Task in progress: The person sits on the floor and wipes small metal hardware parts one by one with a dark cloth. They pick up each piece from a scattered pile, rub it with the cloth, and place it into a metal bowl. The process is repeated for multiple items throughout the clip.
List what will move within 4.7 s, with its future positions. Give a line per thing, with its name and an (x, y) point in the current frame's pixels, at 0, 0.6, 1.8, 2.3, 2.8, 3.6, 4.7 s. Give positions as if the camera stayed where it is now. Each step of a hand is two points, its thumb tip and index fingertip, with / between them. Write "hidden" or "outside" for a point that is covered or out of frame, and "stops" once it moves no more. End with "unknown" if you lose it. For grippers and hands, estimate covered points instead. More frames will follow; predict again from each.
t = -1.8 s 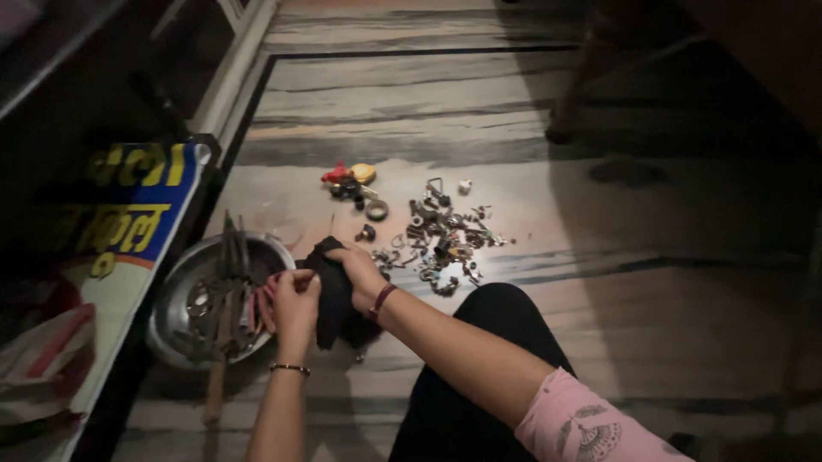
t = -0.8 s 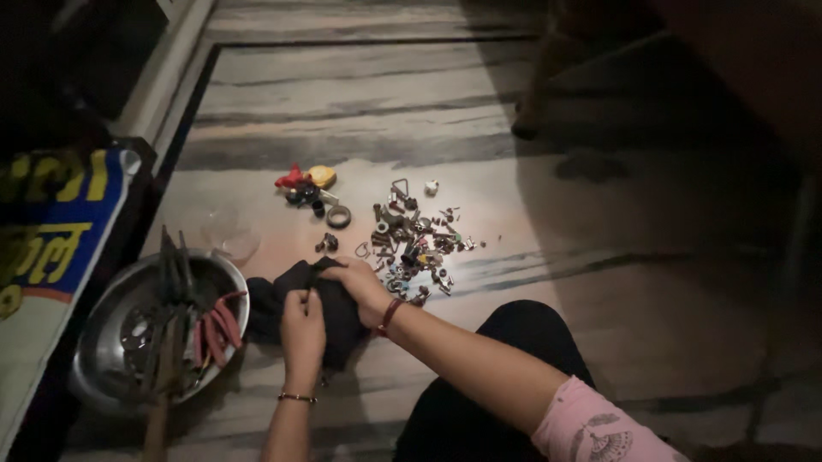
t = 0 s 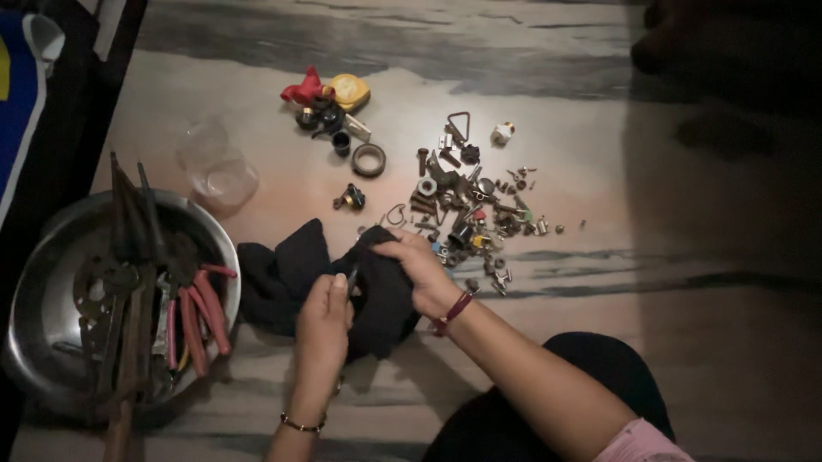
dark cloth: (344, 293) (350, 286) (308, 287) (333, 307) stops
small green-handled screwdriver: (352, 278) (340, 263) (335, 255) (324, 269) (313, 275) stops
left hand: (340, 277)/(350, 302) (320, 278)/(338, 300) (359, 300)/(343, 293) (321, 275)/(322, 264) (319, 275)/(321, 279) (307, 276)/(315, 277) (303, 273)/(321, 279)
right hand: (376, 249)/(369, 241) (391, 232)/(383, 227) (354, 273)/(340, 263) (354, 278)/(341, 272) (347, 304)/(339, 287) (348, 304)/(338, 290) (344, 306)/(336, 295)

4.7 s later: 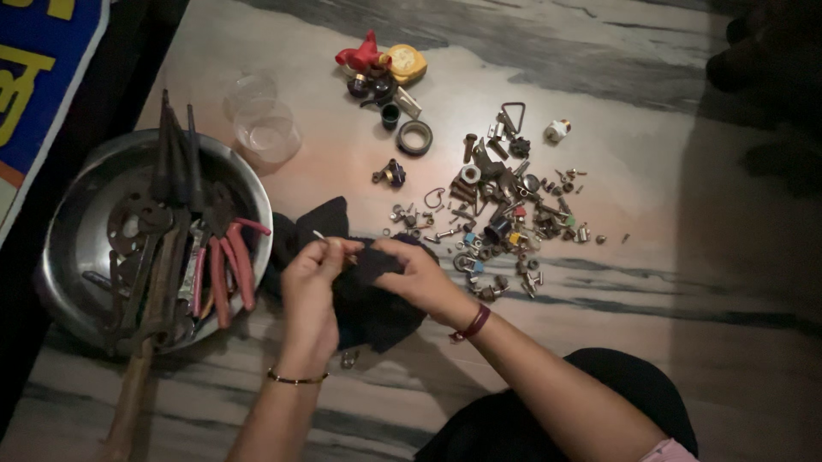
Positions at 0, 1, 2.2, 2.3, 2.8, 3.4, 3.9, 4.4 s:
dark cloth: (360, 282) (357, 281) (359, 268) stops
small green-handled screwdriver: (342, 248) (328, 238) (366, 258) (365, 258) (344, 230) (366, 251) (373, 256) (377, 254)
left hand: (337, 241)/(354, 250) (332, 237)/(344, 243) (360, 251)/(358, 265) (356, 251)/(354, 263) (339, 247)/(346, 255) (357, 257)/(362, 261) stops
right hand: (373, 281)/(366, 268) (383, 275)/(388, 261) (386, 255)/(380, 240) (386, 254)/(380, 240) (418, 223)/(413, 212) (386, 256)/(378, 246) (395, 252)/(391, 233) (394, 256)/(390, 236)

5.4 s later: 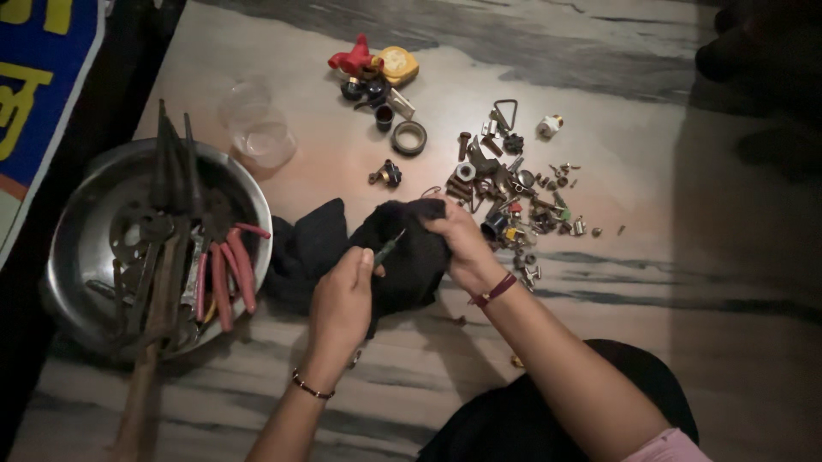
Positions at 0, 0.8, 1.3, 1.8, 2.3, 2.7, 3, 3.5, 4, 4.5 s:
dark cloth: (366, 259) (332, 259) (357, 277) (349, 279) (341, 288) (343, 292) (343, 284) (364, 275) (354, 267) (383, 269)
small green-handled screwdriver: (387, 249) (377, 236) (367, 225) (340, 241) hidden hidden hidden (187, 316) (187, 316) hidden
left hand: (367, 251)/(373, 271) (375, 263)/(364, 240) (361, 257)/(358, 248) (345, 245)/(350, 261) (210, 234)/(217, 230) (203, 260)/(182, 266) (203, 260)/(184, 268) (368, 262)/(360, 245) (382, 194)/(382, 183) (384, 82)/(387, 61)
right hand: (421, 221)/(416, 207) (387, 253)/(375, 229) (377, 259)/(373, 244) (376, 279)/(372, 254) (380, 271)/(378, 250) (373, 277)/(373, 257) (384, 275)/(382, 246) (393, 249)/(391, 234) (396, 229)/(402, 204) (403, 222)/(409, 208)

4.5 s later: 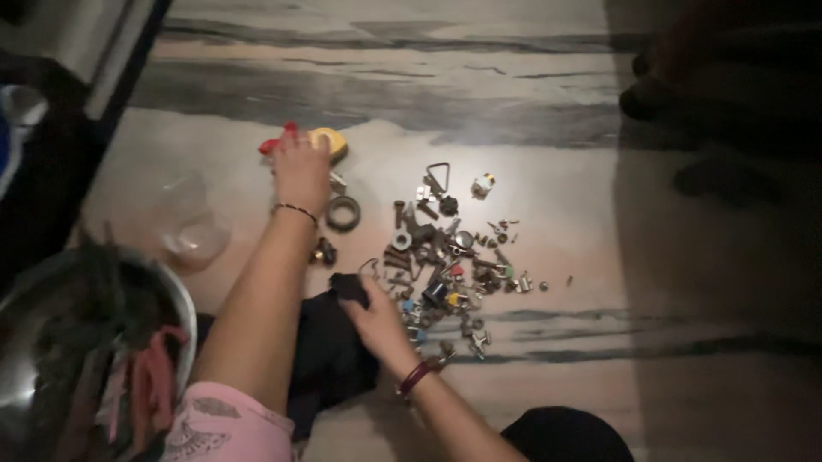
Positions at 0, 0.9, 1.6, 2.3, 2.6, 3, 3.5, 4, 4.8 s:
dark cloth: (327, 353) (310, 363) (284, 366) (345, 351) (347, 353) (291, 362) (284, 366) (310, 366) (292, 360)
red plastic tap: (279, 140) (272, 183) (127, 277) (121, 313) stops
yellow tape measure: (329, 144) (329, 144) (329, 144) (346, 142) (350, 159) (250, 238) (50, 298) (42, 327) (42, 327)
dark tape roll: (342, 213) (342, 213) (342, 213) (342, 213) (342, 213) (342, 213) (342, 213) (342, 213) (182, 312)
left hand: (318, 164)/(319, 146) (284, 205)/(290, 197) (175, 324)/(159, 294) (350, 157)/(346, 132) (350, 178)/(346, 143) (269, 259)/(243, 216) (80, 298)/(68, 275) (325, 243)/(323, 233) (191, 328)/(184, 311)
right hand: (344, 301)/(351, 284) (342, 304)/(346, 289) (325, 340)/(332, 293) (348, 318)/(343, 286) (350, 319)/(342, 288) (349, 322)/(338, 290) (350, 328)/(339, 296) (351, 325)/(345, 290) (355, 323)/(344, 290)

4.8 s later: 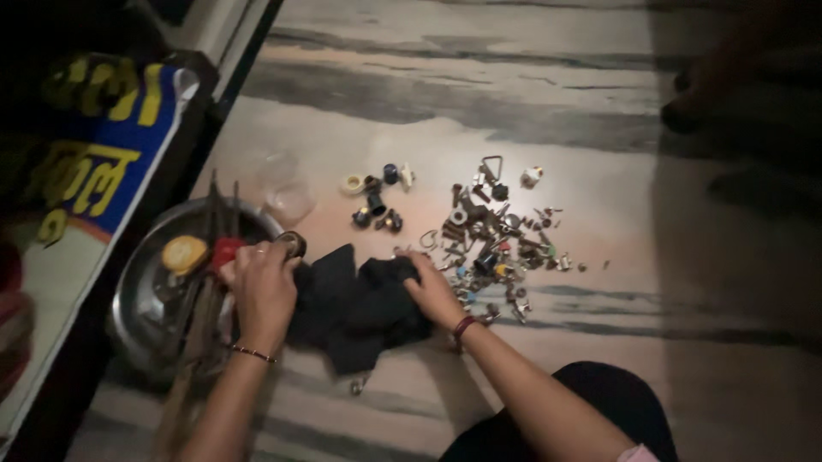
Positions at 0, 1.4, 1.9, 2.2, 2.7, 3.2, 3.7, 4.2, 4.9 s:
dark cloth: (357, 305) (370, 315) (352, 317) (352, 316) (349, 312) (349, 312) (350, 316) (350, 317) (365, 323)
red plastic tap: (227, 253) (227, 253) (227, 253) (227, 253) (209, 258) (191, 263) (173, 268) (151, 268) (160, 291)
dark tape roll: (290, 245) (186, 307) stops
small yellow-white tape spool: (352, 184) hidden (262, 250) (262, 254) (241, 237) (186, 240) (154, 267) (149, 276) (142, 289)
black cylindrical cap: (376, 205) (376, 205) (376, 205) (376, 205) (376, 205) (376, 205) (376, 205) (376, 205) (361, 217)
left hand: (294, 259)/(290, 247) (335, 231)/(334, 228) (267, 255)/(255, 256) (260, 265)/(254, 254) (233, 247)/(230, 241) (177, 254)/(169, 247) (169, 288)/(140, 276) (192, 281)/(151, 261) (352, 226)/(354, 210)
right hand: (409, 282)/(402, 254) (406, 286)/(400, 261) (407, 286)/(402, 262) (408, 286)/(404, 260) (407, 287)/(401, 262) (406, 288)/(402, 262) (406, 287)/(401, 263) (404, 287)/(402, 261) (404, 289)/(388, 270)

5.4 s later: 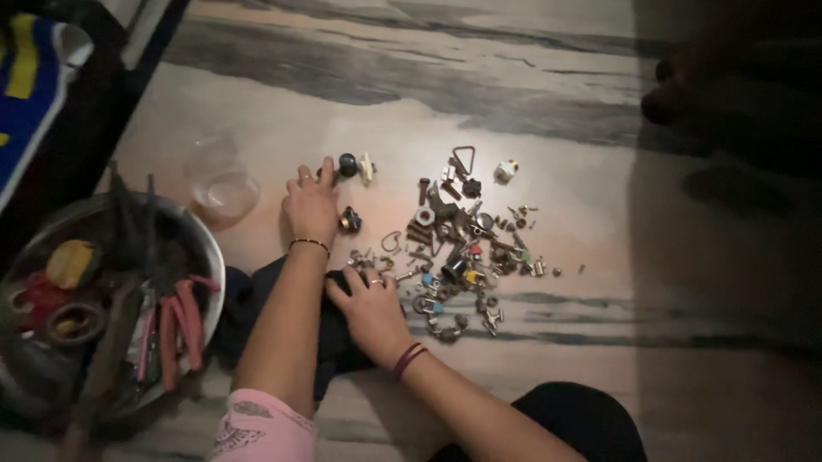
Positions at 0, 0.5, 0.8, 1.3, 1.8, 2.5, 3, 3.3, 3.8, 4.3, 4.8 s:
dark cloth: (327, 327) (309, 366) (318, 383) (296, 406) (296, 406) (296, 406) (299, 351) (319, 348) (317, 342) (354, 349) (360, 358)
black cylindrical cap: (300, 231) (293, 254) (279, 268) (251, 294) (147, 296) (120, 282) stops
small dark knob fitting: (326, 175) (304, 254) (294, 271) (275, 302) (172, 290) (135, 285) stops
rusty bolt: (423, 191) (423, 191) (423, 191) (423, 191) (423, 191) (423, 191) (423, 191) (423, 191) (420, 190) (409, 198) (322, 329)
left hand: (339, 191)/(326, 161) (307, 263)/(298, 256) (265, 315)/(273, 314) (244, 315)/(242, 300) (132, 324)/(107, 299) (250, 339)/(246, 315) (364, 303)/(350, 277) (393, 273)/(396, 260) (424, 191)/(418, 178) (407, 191)/(397, 178) (324, 348)/(316, 346)
right hand: (354, 309)/(332, 283) (332, 317)/(321, 257) (264, 354)/(251, 326) (248, 330)/(250, 313) (161, 324)/(150, 293) (271, 325)/(261, 306) (376, 322)/(382, 279) (395, 313)/(403, 294) (390, 291)/(401, 263) (379, 319)/(391, 285) (370, 322)/(388, 314)

